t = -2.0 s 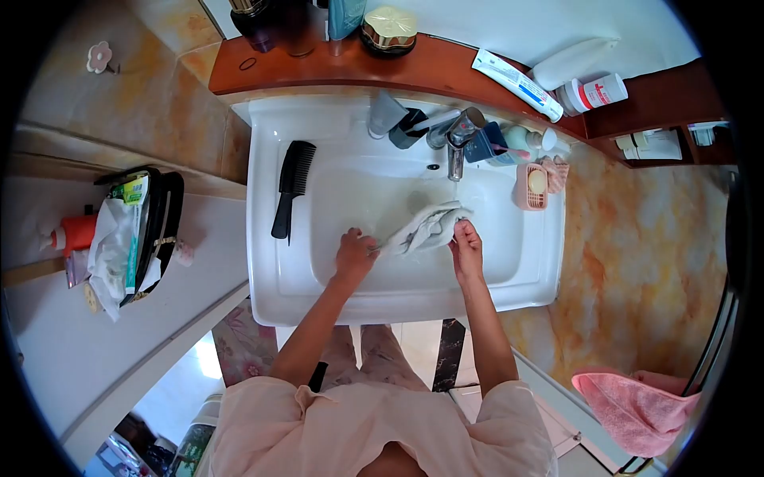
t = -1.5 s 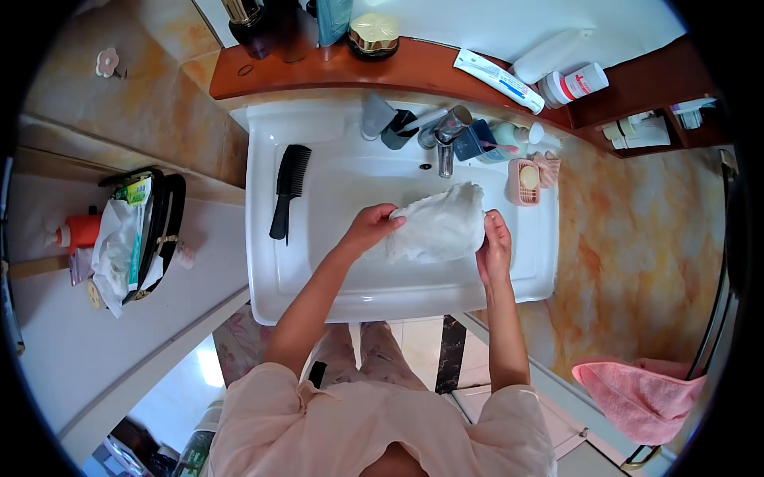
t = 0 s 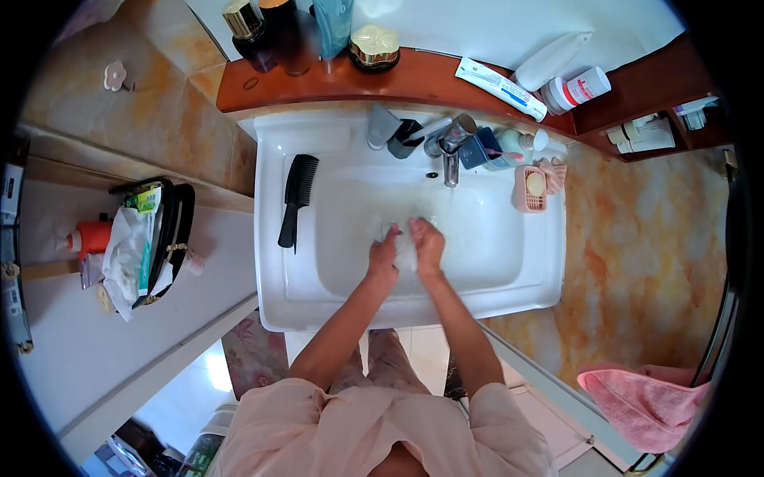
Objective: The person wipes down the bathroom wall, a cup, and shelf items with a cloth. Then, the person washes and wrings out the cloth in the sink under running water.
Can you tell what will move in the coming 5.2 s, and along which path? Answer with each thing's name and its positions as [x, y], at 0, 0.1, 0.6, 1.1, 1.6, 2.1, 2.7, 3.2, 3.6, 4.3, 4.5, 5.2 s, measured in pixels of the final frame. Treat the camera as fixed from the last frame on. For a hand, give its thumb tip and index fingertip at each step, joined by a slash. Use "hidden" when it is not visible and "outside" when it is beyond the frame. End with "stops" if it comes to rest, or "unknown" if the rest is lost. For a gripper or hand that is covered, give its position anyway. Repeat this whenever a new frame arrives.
white cloth: [403, 246] [410, 245] [413, 232] [403, 249] [408, 232] [387, 258] [404, 231] [403, 249] [408, 237] [387, 250] [388, 244] [395, 244]
left hand: [393, 227]/[395, 227] [389, 223]/[386, 226] [397, 234]/[383, 235] [397, 230]/[404, 227] [386, 239]/[375, 241] [379, 226]/[394, 225] [386, 231]/[377, 235] [402, 224]/[412, 224] [385, 224]/[391, 228] [384, 216]/[395, 219] [378, 223]/[392, 224] [376, 236]/[367, 238]
right hand: [408, 229]/[412, 232] [428, 225]/[431, 228] [432, 246]/[435, 229] [410, 223]/[410, 234] [423, 243]/[423, 219] [376, 273]/[380, 264] [418, 236]/[427, 225] [390, 269]/[395, 266] [424, 208]/[424, 222] [383, 270]/[383, 257] [374, 260]/[382, 262] [407, 241]/[409, 223]

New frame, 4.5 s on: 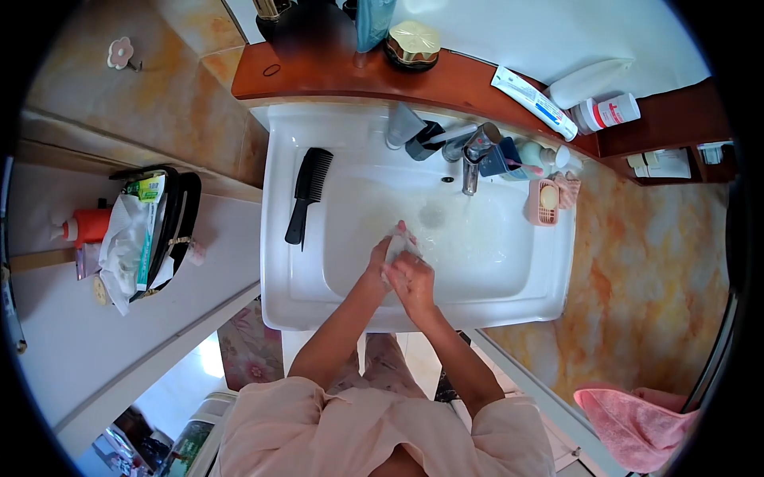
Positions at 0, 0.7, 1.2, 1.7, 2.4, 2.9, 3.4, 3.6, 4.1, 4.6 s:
white cloth: [400, 248] [404, 247] [402, 253] [420, 246] [418, 252] stops
black wide-tooth comb: [308, 191] [308, 191] [308, 191] [308, 191] [308, 191] [308, 191] [311, 215] [324, 190] [528, 287] [542, 255]
thin black tail comb: [304, 227] [304, 227] [304, 227] [304, 227] [304, 227] [304, 227] [295, 230] [302, 185] [530, 277] [548, 258]
left hand: [392, 226]/[406, 228] [386, 237]/[375, 238] [396, 232]/[408, 229] [383, 251]/[375, 233] [319, 294]/[308, 270] [313, 323]/[302, 299] [310, 330]/[299, 307] [307, 336]/[297, 314] [277, 310]/[276, 295] [282, 297]/[278, 276]
right hand: [387, 266]/[395, 268] [416, 244]/[420, 227] [387, 269]/[394, 272] [444, 228]/[442, 240] [442, 242]/[441, 255] [387, 242]/[379, 218] [334, 212]/[323, 198] [347, 213]/[351, 200] [513, 297]/[513, 295] [545, 251]/[543, 250]

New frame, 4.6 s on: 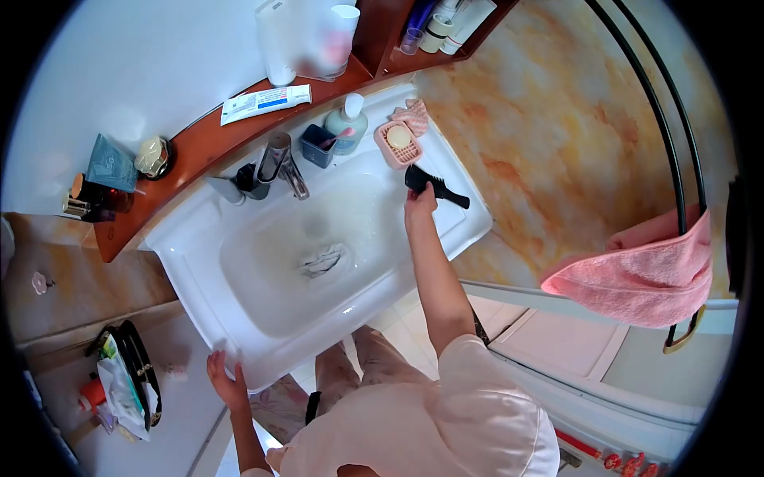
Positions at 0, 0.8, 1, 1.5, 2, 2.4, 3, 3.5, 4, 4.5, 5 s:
black wide-tooth comb: [433, 186] [435, 202] [444, 189] stops
small dark hair clip: hidden hidden hidden hidden [339, 162] [332, 166] [343, 167] [340, 169] [276, 300] [261, 340] [261, 341]
left hand: [236, 366]/[222, 353] [235, 361]/[227, 351] [233, 361]/[227, 354] [232, 359]/[222, 348] [247, 354]/[235, 346] [254, 344]/[246, 334] [262, 342]/[254, 333] [256, 352]/[248, 344] [229, 356]/[223, 349] [242, 386]/[231, 378] [251, 378]/[242, 365]
right hand: [430, 182]/[430, 182] [433, 197]/[428, 195] [447, 186]/[434, 184] [417, 182]/[407, 188] [340, 170]/[336, 157] [335, 169]/[335, 164] [344, 165]/[346, 170] [337, 166]/[341, 168] [278, 300]/[276, 299] [269, 347]/[259, 341] [272, 350]/[260, 345]

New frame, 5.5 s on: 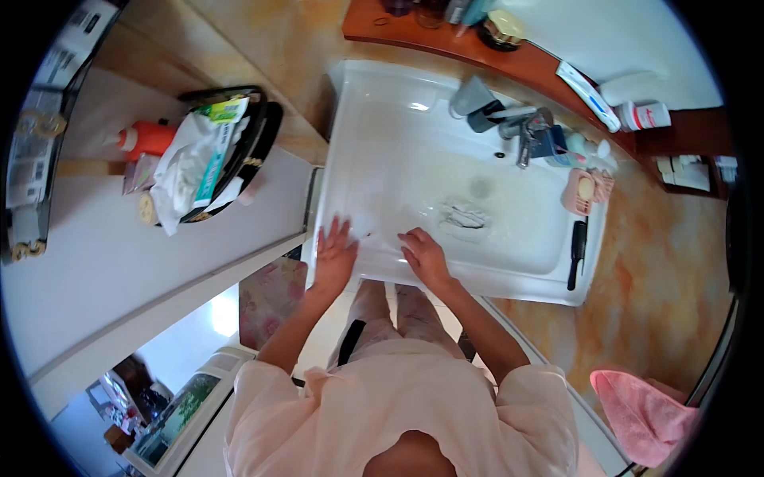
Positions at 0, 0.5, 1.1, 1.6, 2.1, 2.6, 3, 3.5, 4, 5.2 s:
white cloth: [464, 218] [463, 213] [462, 208] [459, 191] [467, 206] [471, 193] [474, 208] [462, 217] [489, 218] [515, 233]
left hand: [354, 251]/[355, 243] [422, 231]/[423, 216] [463, 187]/[473, 194] [442, 190]/[430, 190] [463, 179]/[475, 188] [450, 185]/[440, 188] [466, 200]/[464, 209] [458, 199]/[468, 203] [473, 207]/[501, 212] [504, 215]/[535, 228]
right hand: [410, 248]/[405, 235] [475, 210]/[482, 202] [470, 199]/[470, 201] [465, 206]/[475, 189] [456, 212]/[461, 212] [488, 188]/[492, 186] [475, 212]/[482, 196] [510, 166]/[520, 135] [521, 192]/[497, 177] [555, 208]/[537, 188]

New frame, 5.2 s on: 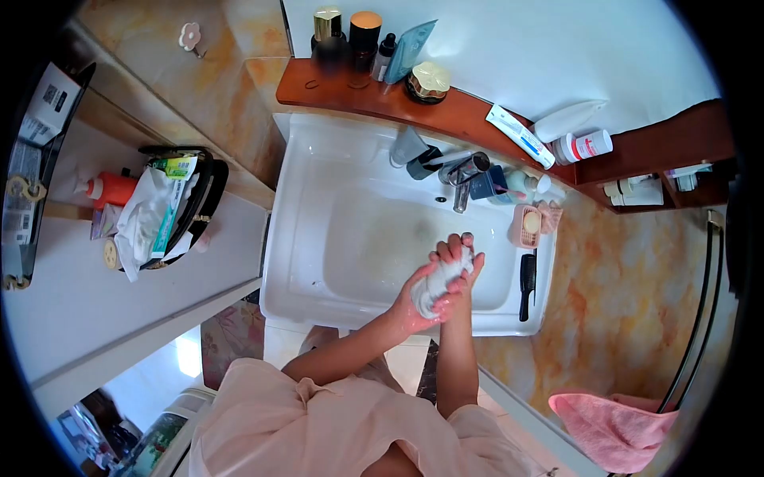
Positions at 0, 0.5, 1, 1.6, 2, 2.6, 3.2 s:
white cloth: [441, 280] [446, 276] [451, 257] [461, 241] [463, 244] [413, 259] [418, 277]
left hand: [429, 264]/[462, 274] [460, 280]/[460, 278] [463, 263]/[457, 262] [475, 249]/[466, 251] [471, 261]/[457, 236] [401, 273]/[396, 251] [342, 286]/[345, 246]
right hand: [484, 252]/[464, 235] [444, 222]/[435, 222] [446, 207]/[440, 216] [460, 193]/[452, 206] [460, 199]/[455, 207] [431, 279]/[437, 265] [527, 277]/[512, 271]

